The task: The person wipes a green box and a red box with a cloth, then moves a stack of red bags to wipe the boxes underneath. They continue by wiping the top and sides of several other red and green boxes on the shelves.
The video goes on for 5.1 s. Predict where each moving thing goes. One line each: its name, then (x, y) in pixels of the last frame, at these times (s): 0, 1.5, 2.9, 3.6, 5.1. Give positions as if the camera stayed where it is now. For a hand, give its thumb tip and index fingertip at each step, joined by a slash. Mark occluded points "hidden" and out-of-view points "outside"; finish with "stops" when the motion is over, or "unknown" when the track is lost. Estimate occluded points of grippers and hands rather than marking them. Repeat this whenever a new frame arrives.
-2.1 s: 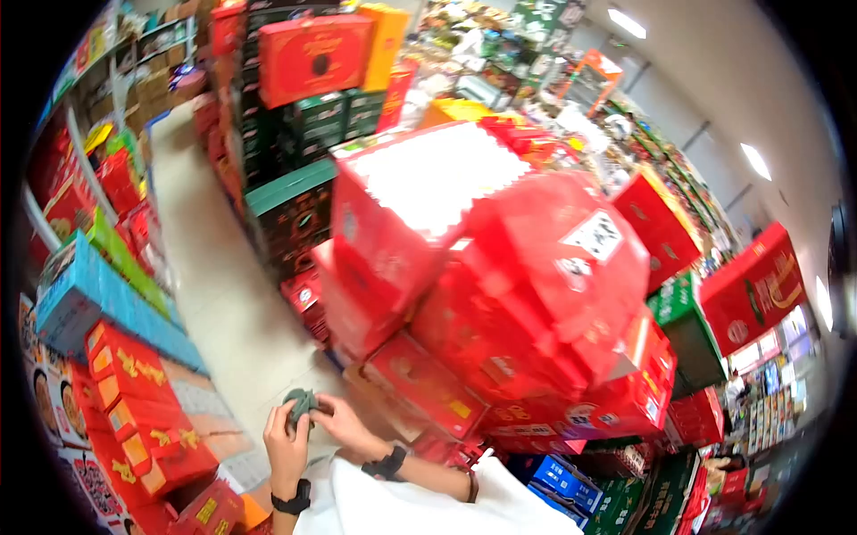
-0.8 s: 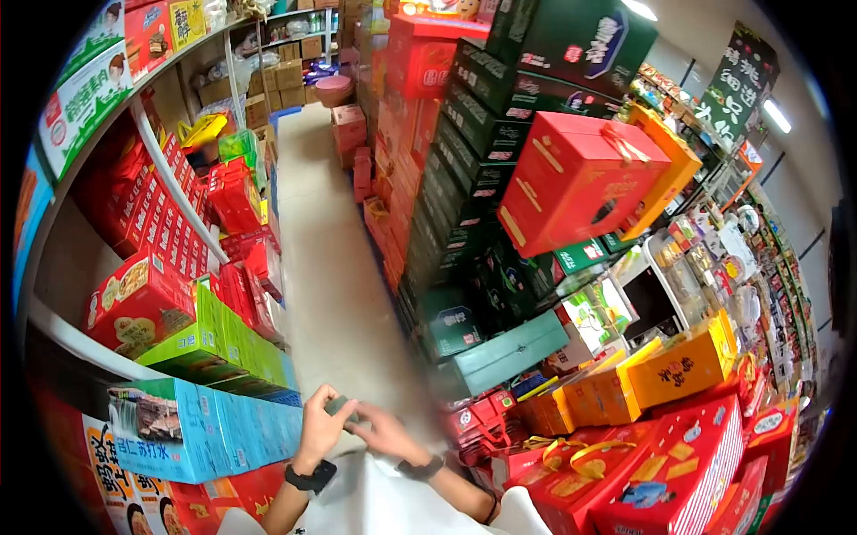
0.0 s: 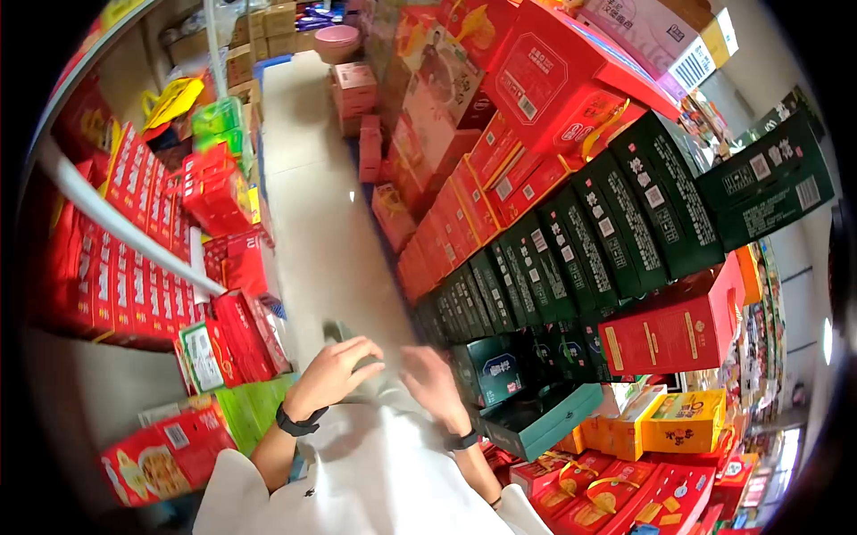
grey-green cleaning cloth: (371, 370) (427, 295) (555, 436) (578, 408) (583, 408)
left hand: (382, 369)/(377, 359) (438, 245)/(446, 239) (533, 416)/(530, 412) (636, 414)/(647, 408) (711, 328)/(711, 305)
right hand: (404, 376)/(401, 351) (424, 347)/(434, 347) (526, 474)/(533, 472) (567, 415)/(581, 409) (582, 419)/(588, 416)

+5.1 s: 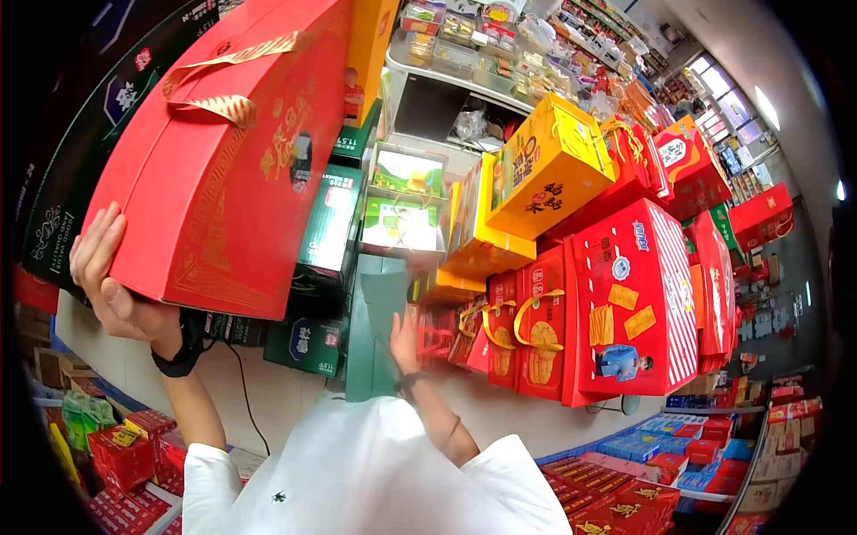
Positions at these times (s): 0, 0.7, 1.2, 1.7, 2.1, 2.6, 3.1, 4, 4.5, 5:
grey-green cleaning cloth: (386, 302) (392, 288) (392, 321) (389, 301) (402, 358) (402, 296) (402, 342) (397, 330) (405, 310) (410, 349)
right hand: (395, 314)/(404, 299) (398, 282)/(403, 281) (394, 333)/(403, 324) (392, 309)/(403, 299) (396, 346)/(386, 347) (402, 300)/(397, 297) (399, 332)/(389, 331) (398, 325)/(394, 325) (402, 314)/(401, 309) (407, 360)/(407, 360)

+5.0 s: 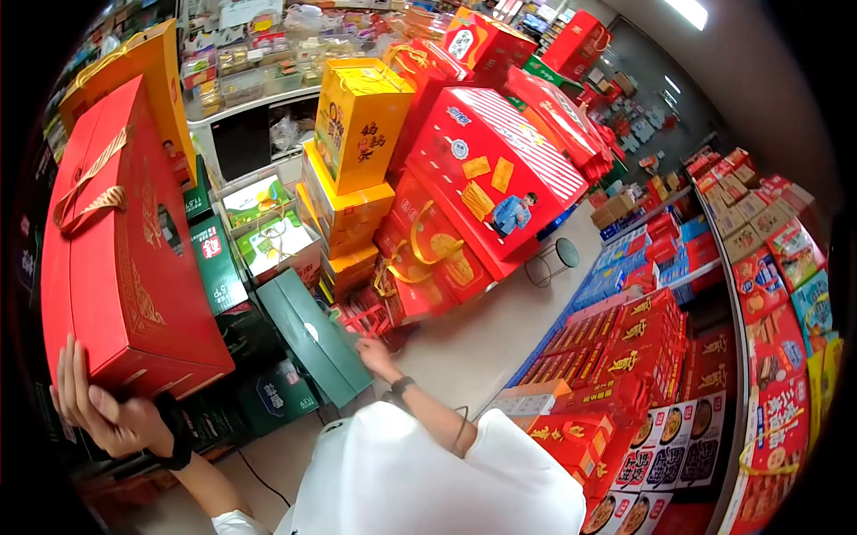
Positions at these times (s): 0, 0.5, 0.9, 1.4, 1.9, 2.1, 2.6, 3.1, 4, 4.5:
grey-green cleaning cloth: (351, 332) (433, 360) (525, 391) (575, 363) (591, 328) (597, 311) (591, 234) (591, 156) (578, 137) (553, 170)
left hand: (84, 392)/(68, 343) (376, 362)/(366, 342) (514, 378)/(515, 378) (583, 363)/(572, 359) (628, 344)/(619, 339) (629, 302)/(624, 295) (585, 161)/(574, 154) (555, 160)/(542, 164) (551, 152)/(537, 164) (534, 157)/(522, 158)
right hand: (355, 341)/(355, 342) (442, 357)/(440, 352) (547, 378)/(538, 376) (585, 382)/(579, 380) (592, 332)/(585, 332) (594, 309)/(587, 309) (586, 221)/(581, 222) (583, 156)/(578, 157) (572, 138)/(568, 139) (543, 172)/(539, 175)

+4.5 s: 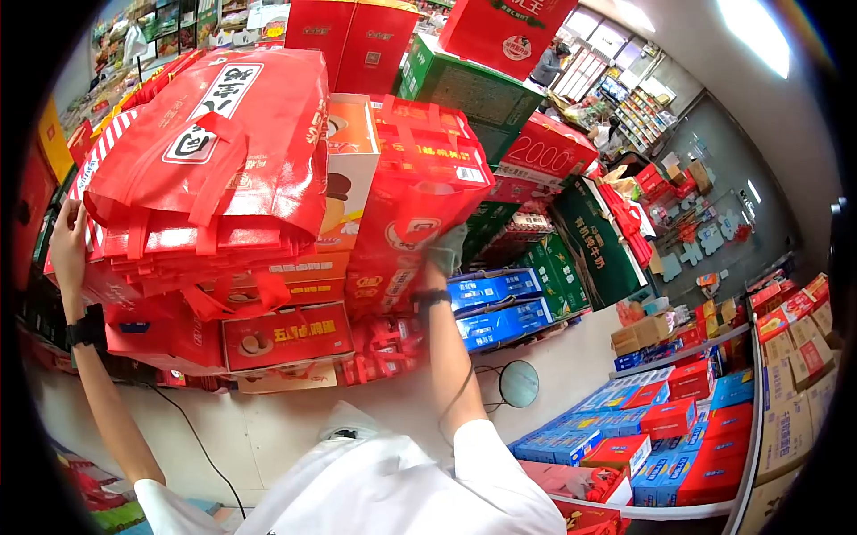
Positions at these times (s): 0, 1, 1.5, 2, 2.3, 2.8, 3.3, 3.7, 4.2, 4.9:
grey-green cleaning cloth: (447, 249) (439, 246) (433, 248) (436, 229) (401, 257) (401, 254) (404, 234) (416, 230) (399, 251) (468, 207)
right hand: (418, 248)/(412, 252) (408, 247)/(403, 246) (414, 246)/(418, 240) (404, 226)/(409, 220) (389, 242)/(396, 236) (388, 245)/(398, 237) (387, 236)/(397, 227) (399, 214)/(413, 204) (380, 242)/(396, 224) (472, 190)/(493, 178)

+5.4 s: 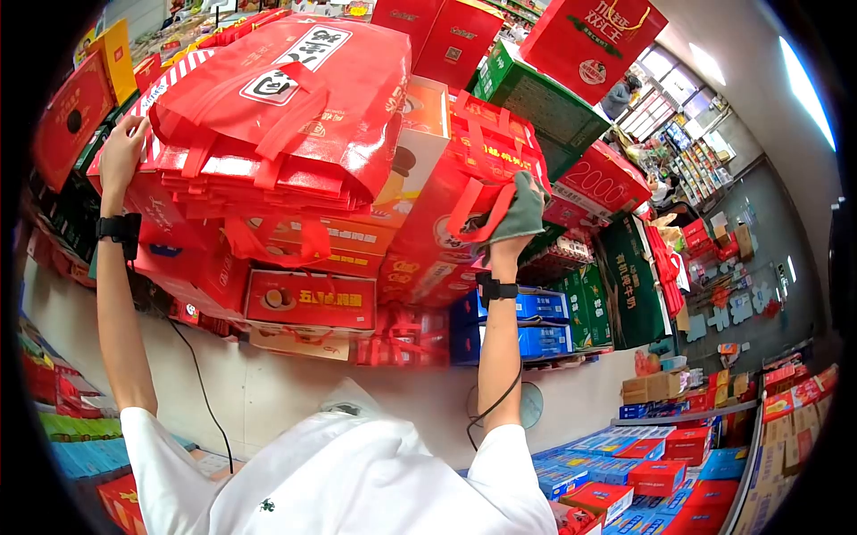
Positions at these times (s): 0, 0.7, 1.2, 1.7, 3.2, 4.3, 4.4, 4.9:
grey-green cleaning cloth: (518, 211) (529, 261) (510, 274) (525, 316) (486, 251) (488, 248) (496, 240) (495, 247)
left hand: (144, 119)/(142, 121) (140, 119)/(138, 120) (123, 127)/(122, 128) (384, 280)/(385, 287) (493, 162)/(491, 143) (502, 152)/(498, 137) stops
right hand: (509, 194)/(519, 179) (534, 242)/(544, 233) (510, 263)/(517, 253) (515, 302)/(517, 301) (481, 260)/(485, 241) (487, 253)/(497, 242) (478, 251)/(484, 235) (485, 262)/(486, 250)

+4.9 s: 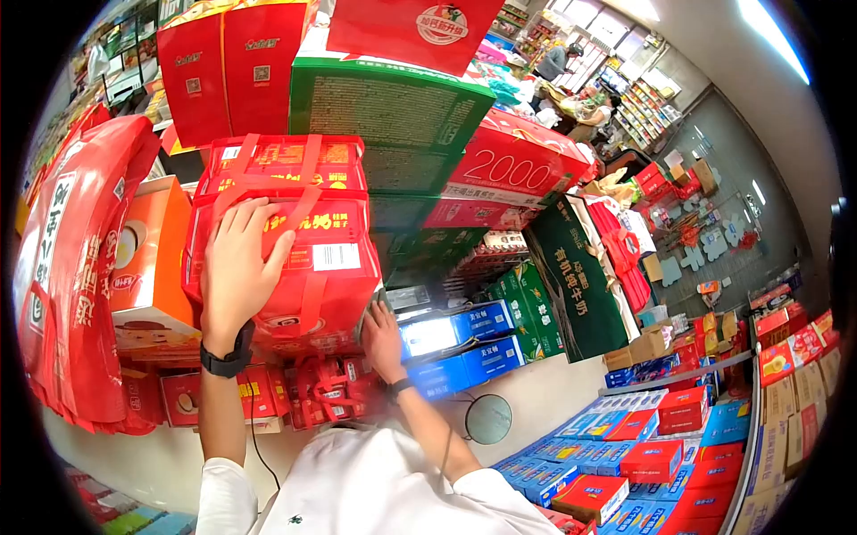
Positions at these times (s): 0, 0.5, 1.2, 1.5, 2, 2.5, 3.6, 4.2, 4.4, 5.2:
grey-green cleaning cloth: (376, 302) (381, 293) (379, 304) (377, 309) (372, 260) (380, 315) (366, 338) (333, 345) (351, 347) (352, 345)
right hand: (368, 325)/(366, 308) (361, 302)/(361, 280) (361, 302)/(360, 279) (365, 330)/(366, 307) (357, 277)/(365, 256) (386, 306)/(384, 307) (363, 329)/(345, 332) (346, 331)/(335, 330) (373, 329)/(364, 327) (365, 327)/(358, 324)

